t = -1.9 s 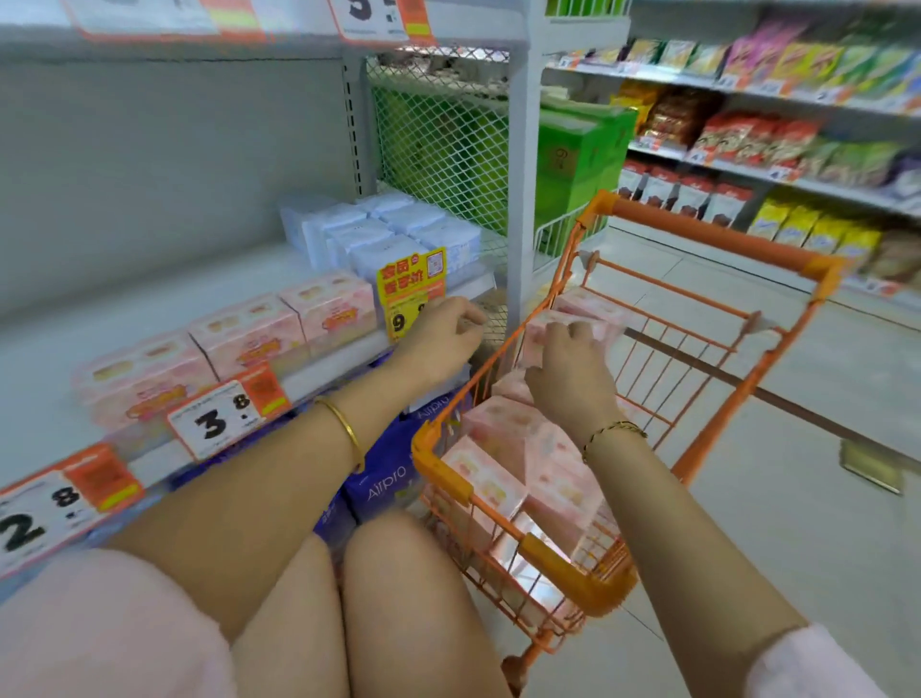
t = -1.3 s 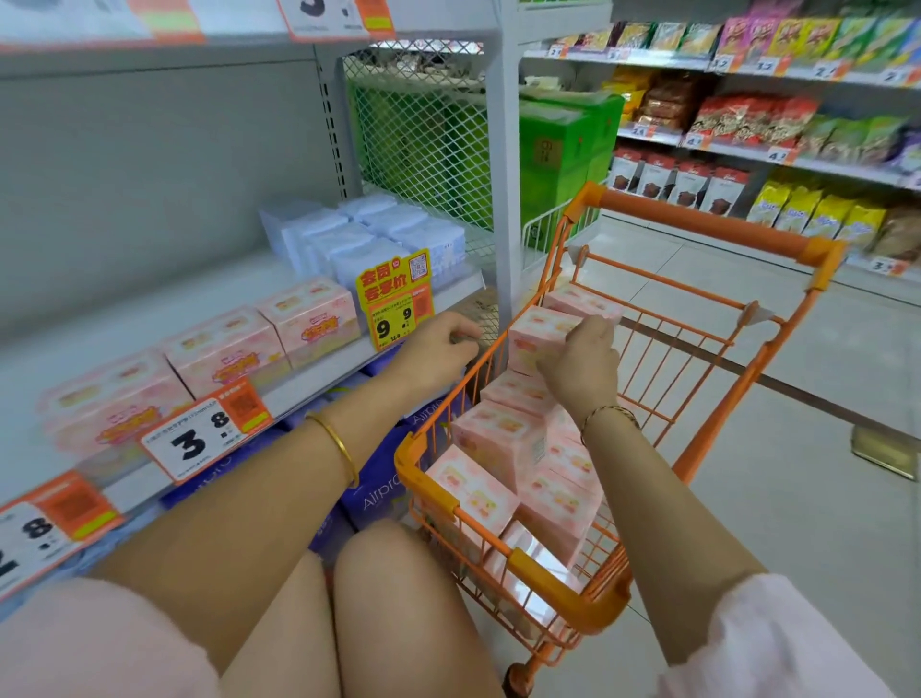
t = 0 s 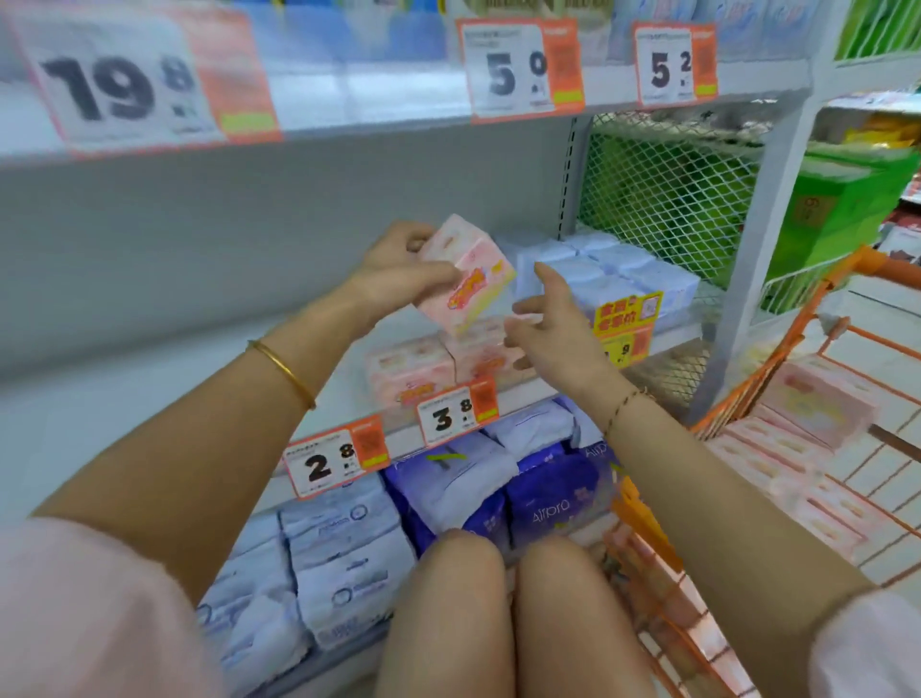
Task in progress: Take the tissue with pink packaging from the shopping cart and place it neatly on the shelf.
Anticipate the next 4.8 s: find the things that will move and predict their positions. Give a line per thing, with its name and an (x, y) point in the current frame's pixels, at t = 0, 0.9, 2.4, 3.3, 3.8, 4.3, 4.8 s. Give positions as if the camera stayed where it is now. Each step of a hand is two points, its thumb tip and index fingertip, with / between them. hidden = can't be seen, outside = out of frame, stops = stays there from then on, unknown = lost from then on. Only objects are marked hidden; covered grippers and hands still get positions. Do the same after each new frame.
pink tissue pack: (465, 273) (391, 331) stops
pink tissue pack: (817, 399) (817, 399) (812, 383) (468, 275) (466, 313) stops
left hand: (456, 269)/(442, 230) (386, 338)/(396, 310) (695, 374)/(713, 367) (470, 278)/(450, 241) (466, 320)/(456, 295) (592, 310)/(596, 297) (684, 362)/(687, 352)
right hand: (505, 321)/(534, 263) (454, 377)/(430, 341) (822, 408)/(860, 389) (491, 351)/(483, 307) (482, 359)/(481, 325) (732, 383)/(723, 349) (782, 451)/(797, 444)

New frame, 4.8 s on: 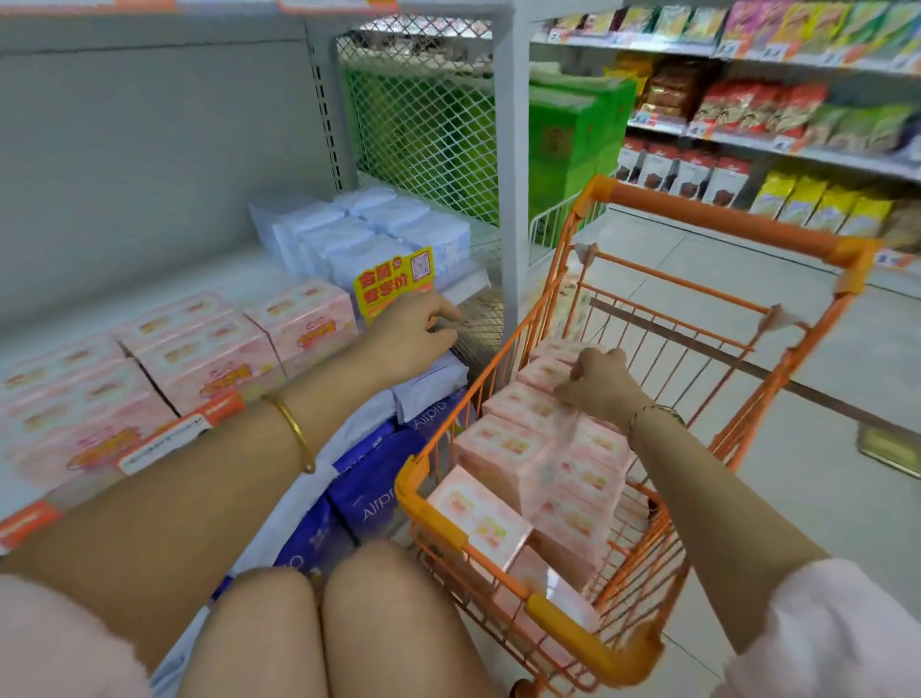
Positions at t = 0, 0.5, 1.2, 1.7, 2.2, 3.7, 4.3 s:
pink tissue pack: (548, 377) (559, 380) (325, 277) (273, 215) (267, 260) (263, 287) (263, 287)
pink tissue pack: (560, 353) (560, 353) (560, 353) (560, 353) (560, 353) (566, 305) (81, 242)
left hand: (451, 324)/(457, 311) (460, 328)/(470, 315) (349, 240)/(331, 239) (278, 211)/(231, 178) (278, 260)/(257, 222) (487, 283)/(484, 291) (90, 249)/(57, 196)
right hand: (561, 386)/(575, 375) (569, 386)/(588, 368) (359, 266)/(367, 253) (298, 258)/(335, 209) (353, 299)/(360, 251) (552, 323)/(602, 281) (204, 356)/(190, 300)

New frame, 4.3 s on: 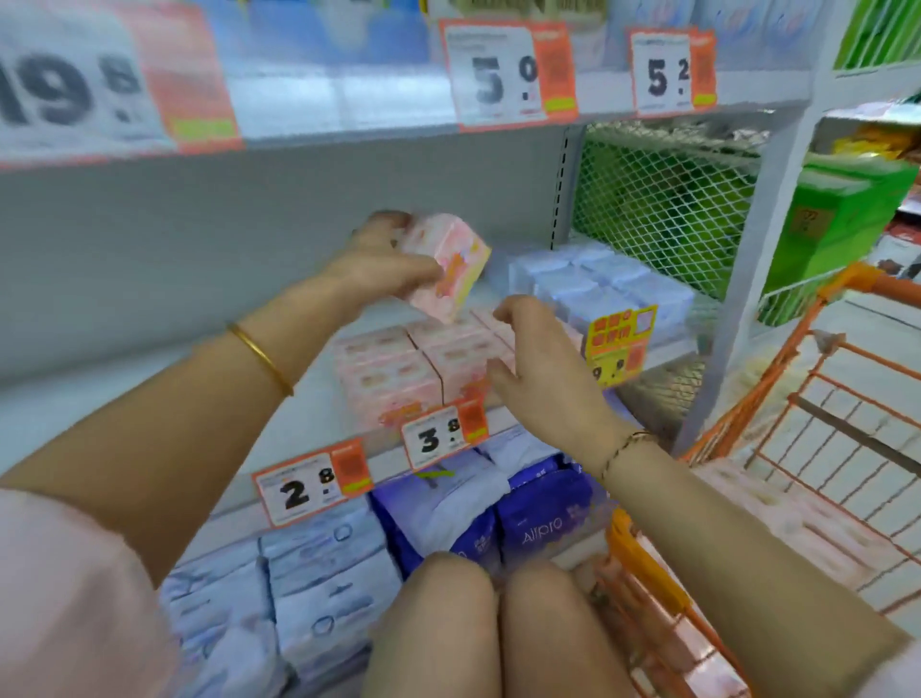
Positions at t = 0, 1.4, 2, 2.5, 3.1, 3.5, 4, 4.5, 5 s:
pink tissue pack: (445, 266) (359, 321) stops
pink tissue pack: (735, 490) (735, 490) (735, 490) (689, 515) (670, 359) (502, 280) (428, 272) (436, 304) (418, 305)
left hand: (448, 271)/(424, 232) (361, 326)/(367, 308) (532, 315)/(542, 291) (656, 424)/(668, 403) (696, 328)/(693, 364) (500, 278)/(483, 262) (427, 272)/(417, 233) (433, 308)/(433, 287) (556, 318)/(570, 304)
right hand: (496, 363)/(495, 319) (445, 381)/(445, 353) (695, 414)/(682, 394) (687, 533)/(722, 501) (668, 417)/(708, 363) (554, 362)/(549, 315) (461, 338)/(466, 323) (461, 342)/(468, 330) (637, 371)/(618, 354)

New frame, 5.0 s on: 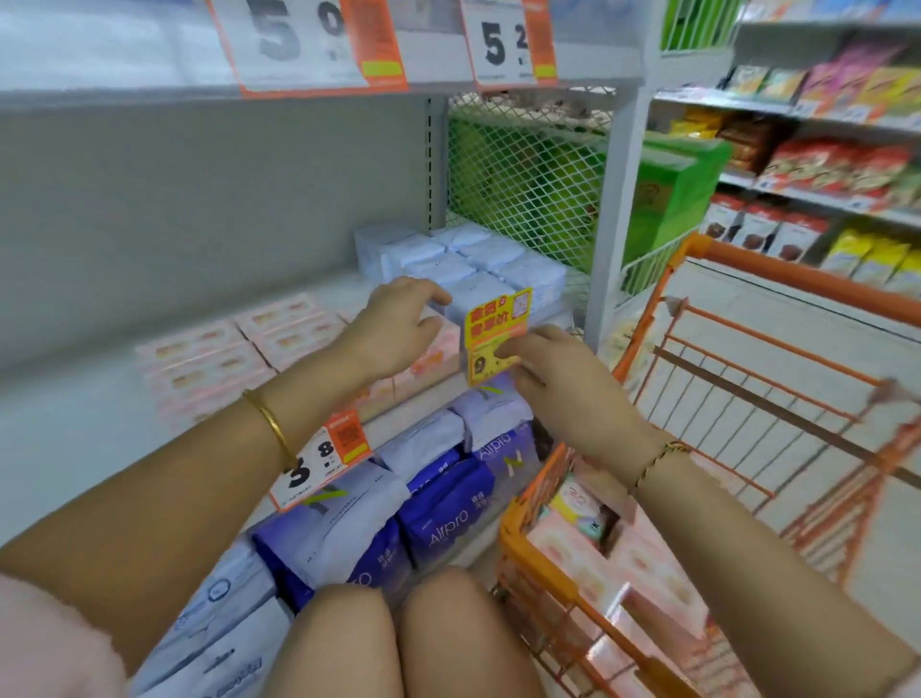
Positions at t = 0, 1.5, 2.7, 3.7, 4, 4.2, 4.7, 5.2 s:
pink tissue pack: hidden (416, 342) (367, 283) (360, 294) stops
pink tissue pack: (573, 561) (573, 561) (573, 561) (573, 561) (562, 549) (570, 554) (590, 541) (427, 400)
left hand: (435, 316)/(449, 299) (402, 284)/(420, 299) (367, 292)/(351, 269) (573, 452)/(585, 426) (556, 443)/(565, 407) (561, 443)/(568, 410) (564, 443)/(566, 415) (382, 338)/(381, 354)
right hand: (520, 365)/(501, 348) (445, 291)/(428, 313) (397, 318)/(380, 315) (592, 545)/(584, 501) (568, 580)/(563, 492) (543, 552)/(554, 495) (572, 484)/(607, 499) (380, 331)/(393, 364)

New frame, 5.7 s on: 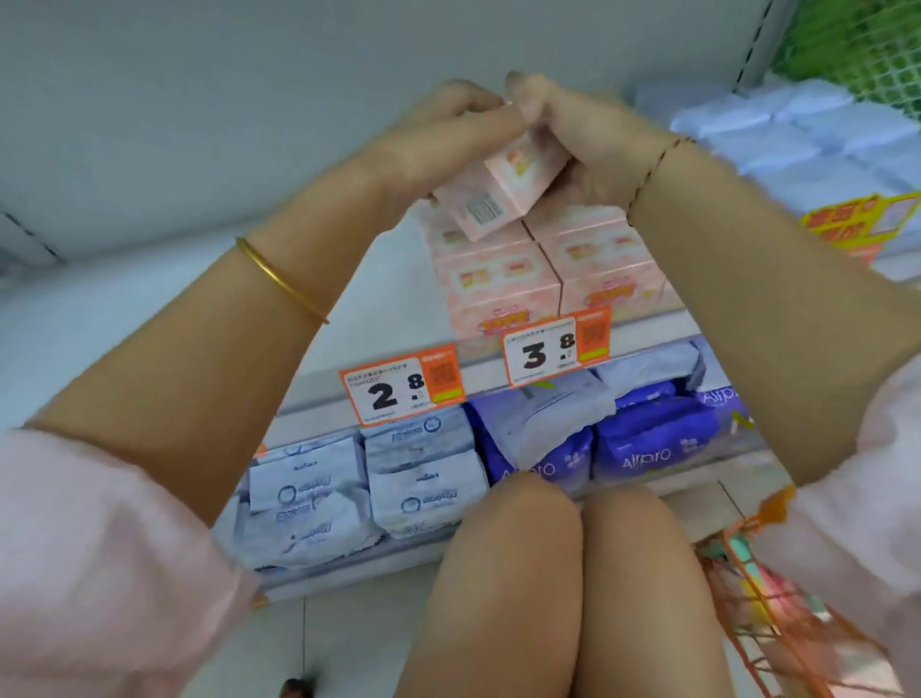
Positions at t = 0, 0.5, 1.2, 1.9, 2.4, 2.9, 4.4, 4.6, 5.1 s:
pink tissue pack: (501, 180) (464, 112) (453, 169) (448, 175) stops
pink tissue pack: outside outside outside outside outside outside (556, 144) (559, 86) (530, 108)
left hand: (531, 112)/(512, 121) (452, 57)/(446, 83) (448, 187)/(430, 151) (575, 174)/(585, 145) unknown
right hand: (487, 91)/(489, 133) (484, 72)/(493, 97) (514, 162)/(505, 165) (632, 226)/(605, 217) unknown

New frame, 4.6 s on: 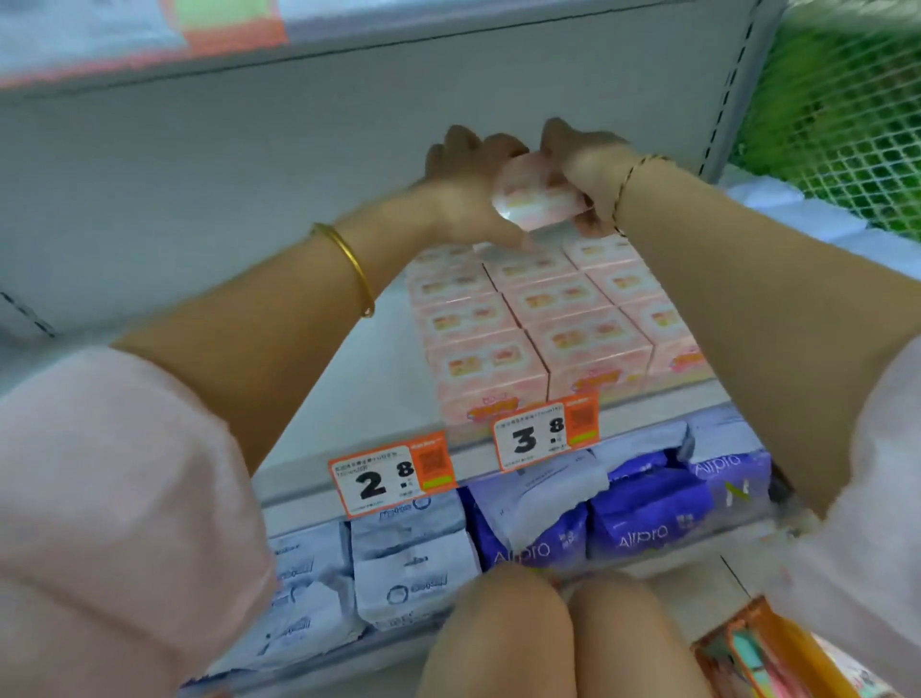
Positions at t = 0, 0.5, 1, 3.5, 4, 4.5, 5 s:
pink tissue pack: (540, 191) (514, 204) (514, 235) hidden (517, 241) stops
pink tissue pack: hidden hidden hidden (715, 303) (612, 176) (583, 205) (583, 233)
left hand: (533, 239)/(524, 148) (516, 222)/(489, 172) (510, 247)/(485, 213) (710, 259)/(715, 262) (616, 216)/(601, 161) (588, 212)/(568, 166) (578, 240)/(568, 229)
right hand: (546, 130)/(541, 166) (547, 183)/(542, 194) (550, 226)/(553, 232) (746, 240)/(783, 267) (623, 122)/(624, 154) (622, 187)/(623, 179) (630, 208)/(629, 212)

